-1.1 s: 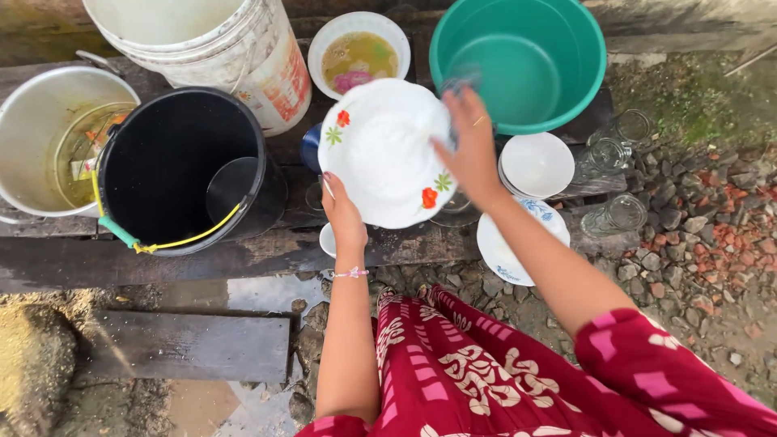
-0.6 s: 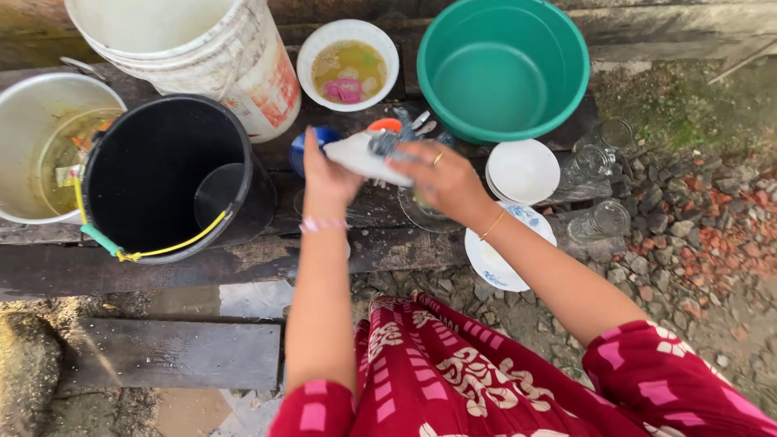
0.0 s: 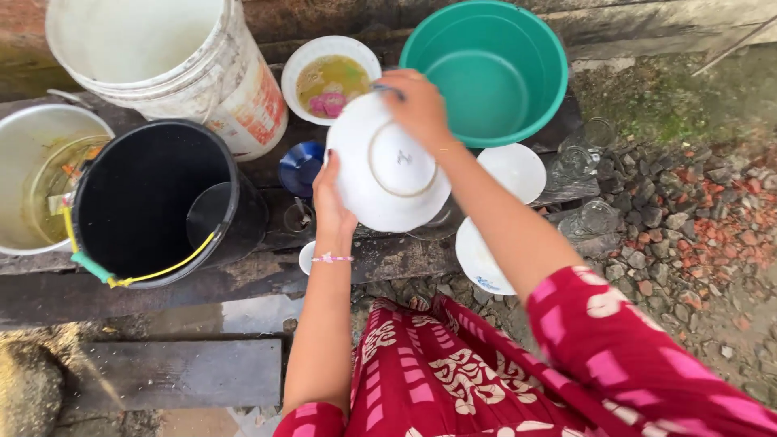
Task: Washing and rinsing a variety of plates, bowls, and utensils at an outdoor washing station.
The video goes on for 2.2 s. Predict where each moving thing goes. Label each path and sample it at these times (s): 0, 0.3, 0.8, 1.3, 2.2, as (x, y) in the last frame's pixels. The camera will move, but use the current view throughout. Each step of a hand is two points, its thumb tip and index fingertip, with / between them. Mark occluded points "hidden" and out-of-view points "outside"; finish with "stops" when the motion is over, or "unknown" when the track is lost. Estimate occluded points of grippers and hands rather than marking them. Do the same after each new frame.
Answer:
white plate with red flowers: (388, 163) (362, 140) (379, 143) (406, 171) (513, 261)
dark blue scrubbing pad: (388, 91) (395, 147) (394, 102) (466, 140) (481, 267)
left hand: (335, 153)/(348, 143) (313, 159)/(325, 143) (320, 153)/(336, 139) (343, 171)/(363, 162) (412, 233)/(404, 235)
right hand: (389, 95)/(377, 82) (380, 184)/(370, 161) (388, 134)/(377, 101) (465, 122)/(465, 122) (494, 293)/(492, 271)

